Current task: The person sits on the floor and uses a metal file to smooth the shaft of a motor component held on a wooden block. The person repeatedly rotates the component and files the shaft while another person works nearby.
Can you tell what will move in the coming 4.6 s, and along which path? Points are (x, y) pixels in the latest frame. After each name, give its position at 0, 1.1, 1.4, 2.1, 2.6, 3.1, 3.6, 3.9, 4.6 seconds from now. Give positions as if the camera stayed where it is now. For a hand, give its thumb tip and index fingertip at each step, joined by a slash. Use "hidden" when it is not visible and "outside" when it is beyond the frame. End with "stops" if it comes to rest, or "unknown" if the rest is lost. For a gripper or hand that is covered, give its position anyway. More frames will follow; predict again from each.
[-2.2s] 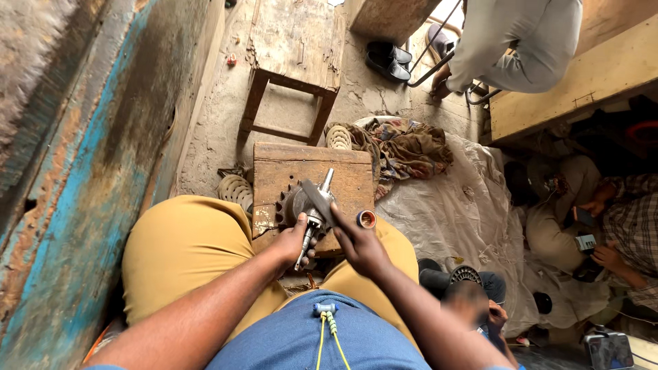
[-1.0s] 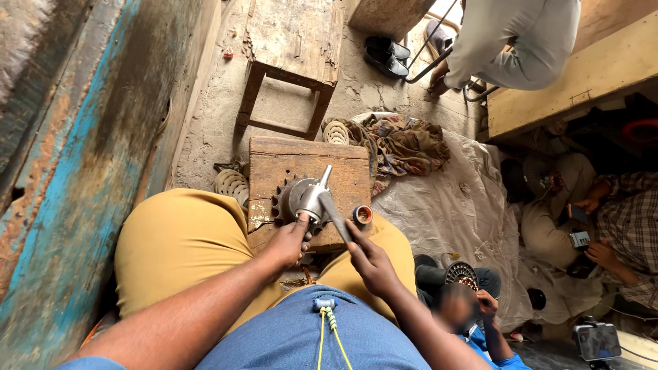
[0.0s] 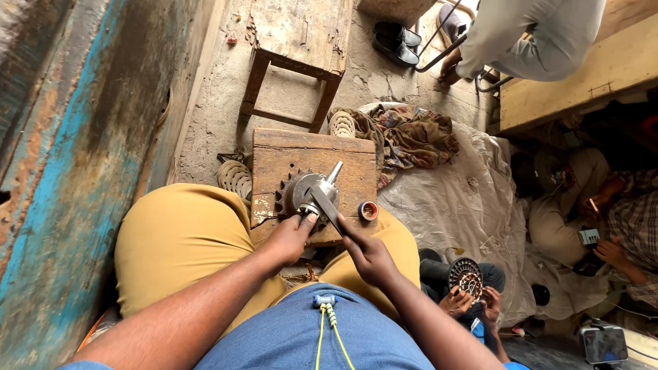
flat metal file: (330, 212) (332, 203) (320, 194) (321, 206) (335, 209) (367, 211) (375, 214) (362, 200) (346, 188)
left hand: (314, 216)/(309, 230) (310, 212)/(309, 227) (310, 212)/(309, 228) (310, 213)/(309, 228) (309, 212)/(308, 229) (307, 215)/(306, 227) (307, 211)/(311, 228) (321, 221)/(320, 216) (322, 224)/(314, 214)
right hand: (341, 235)/(335, 208) (345, 224)/(339, 199) (337, 225)/(331, 202) (336, 234)/(329, 206) (344, 238)/(343, 211) (367, 243)/(373, 218) (358, 229)/(364, 234) (346, 212)/(349, 212) (320, 203)/(329, 202)

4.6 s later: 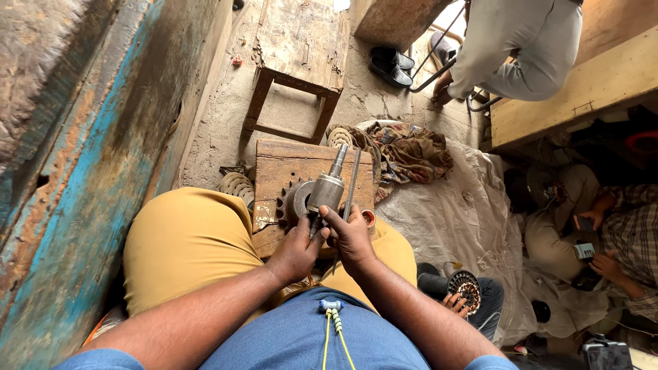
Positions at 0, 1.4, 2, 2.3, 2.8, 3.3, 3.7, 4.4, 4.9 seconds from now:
silver motor rotor with shaft: (326, 194) (307, 208) (313, 207) (317, 210) (320, 207) (324, 209) (324, 209) (320, 209) (316, 208)
flat metal file: (350, 195) (322, 187) (321, 188) (322, 187) (342, 221) (331, 202) (331, 208) (321, 182) (318, 181)
left hand: (326, 229)/(318, 221) (287, 196)/(289, 210) (289, 220)/(292, 213) (303, 216)/(307, 229) (302, 208)/(320, 235) (311, 210)/(322, 231) (310, 209)/(320, 235) stops
right hand: (325, 209)/(333, 208) (327, 219)/(340, 202) (332, 216)/(340, 198) (333, 213)/(341, 199) (357, 246)/(355, 223) (345, 219)/(339, 200) (342, 223)/(335, 205) (337, 216)/(333, 198) (337, 213)/(328, 195)

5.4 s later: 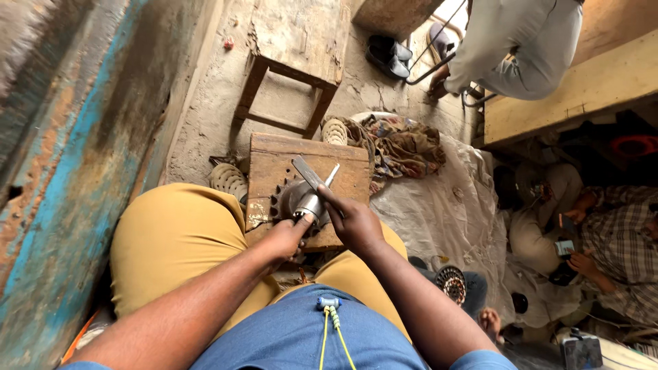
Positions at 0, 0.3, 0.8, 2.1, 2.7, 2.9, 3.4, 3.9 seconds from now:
flat metal file: (314, 181) (323, 200) (325, 204) (321, 180) (317, 200) (318, 178) stops
left hand: (311, 216)/(306, 237) (316, 221)/(297, 223) (316, 219)/(302, 240) stops
right hand: (331, 216)/(323, 196) (337, 229)/(330, 207) (336, 224)/(331, 203) (335, 220)/(330, 198) (327, 219)/(323, 199) (332, 216)/(328, 198) stops

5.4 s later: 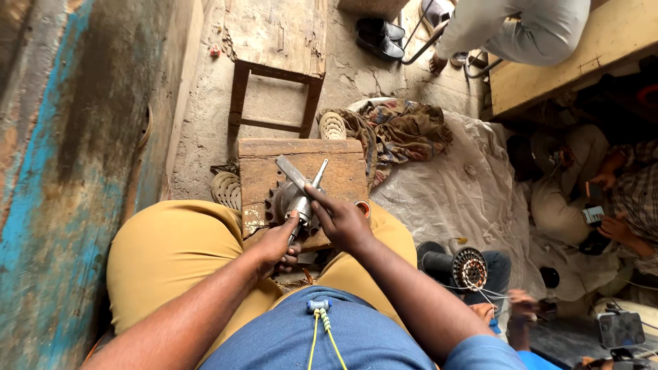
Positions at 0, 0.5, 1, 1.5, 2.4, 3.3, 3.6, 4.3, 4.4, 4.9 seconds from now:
flat metal file: (299, 180) (300, 185) (303, 195) (314, 217) (302, 207) (311, 204) (302, 177) (306, 191) (320, 205) (305, 210)
left hand: (294, 210)/(300, 236) (288, 203)/(302, 232) (290, 203)/(297, 238) (309, 224)/(316, 239) (308, 227)/(298, 247) (306, 218)/(294, 246) stops
right hand: (318, 217)/(312, 198) (316, 227)/(312, 202) (318, 224)/(313, 201) (332, 247)/(323, 223) (325, 242)/(313, 217) (328, 230)/(317, 205) (324, 207)/(314, 184) (329, 228)/(319, 202) (336, 238)/(326, 211) (322, 239)/(312, 212)

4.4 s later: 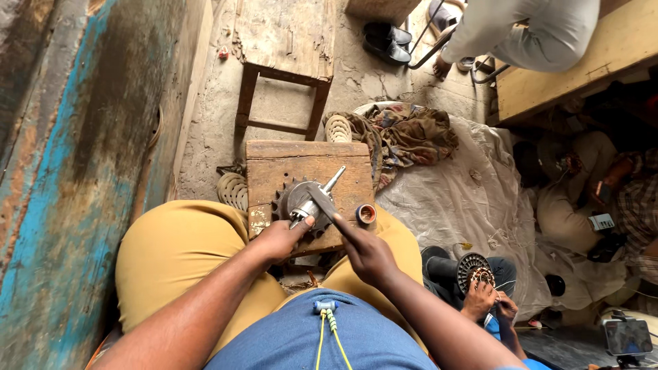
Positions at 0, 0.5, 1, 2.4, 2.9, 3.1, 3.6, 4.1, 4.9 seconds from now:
flat metal file: (327, 208) (313, 211) (313, 205) (311, 206) (308, 211) (311, 181) (316, 187) (315, 190) (309, 187)
left hand: (311, 219)/(298, 246) (311, 221)/(298, 245) (308, 216)/(301, 241) (292, 206)/(299, 239) (293, 207)/(299, 236) (292, 207)/(298, 238) (292, 208)/(300, 240) (304, 213)/(300, 238) (312, 227)/(299, 236)
right hand: (342, 240)/(333, 213) (329, 241)/(320, 214) (327, 232)/(318, 205) (322, 230)/(317, 204) (318, 230)/(312, 205) (325, 226)/(323, 202) (328, 230)/(327, 208) (328, 224)/(326, 203) (320, 220)/(316, 196)

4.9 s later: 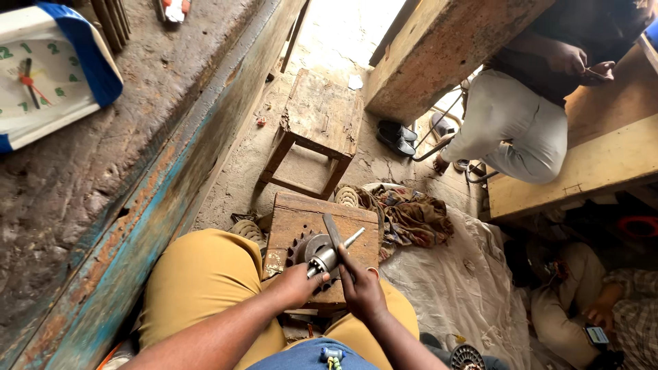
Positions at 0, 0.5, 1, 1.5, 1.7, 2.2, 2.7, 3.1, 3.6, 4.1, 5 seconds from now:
flat metal file: (336, 239) (342, 238) (329, 260) (340, 231) (333, 259) (336, 248) (340, 230) (335, 231) (335, 229) (334, 249) (332, 252)
left hand: (328, 278)/(312, 285) (331, 281)/(311, 277) (328, 281)/(312, 284) (330, 278)/(312, 275) (333, 280)/(317, 273) (330, 280)/(317, 279) (330, 279)/(311, 276) (330, 283)/(311, 280) (332, 281)/(314, 282) (332, 287)/(310, 292) (319, 292)/(313, 292)
right hand: (341, 272)/(341, 250) (347, 273)/(346, 252) (341, 278)/(337, 254) (348, 275)/(347, 251) (342, 282)/(338, 255) (346, 284)/(343, 258) (346, 276)/(346, 250) (344, 278)/(343, 251) (344, 269)/(342, 243) (344, 290)/(342, 261) (342, 284)/(339, 257)

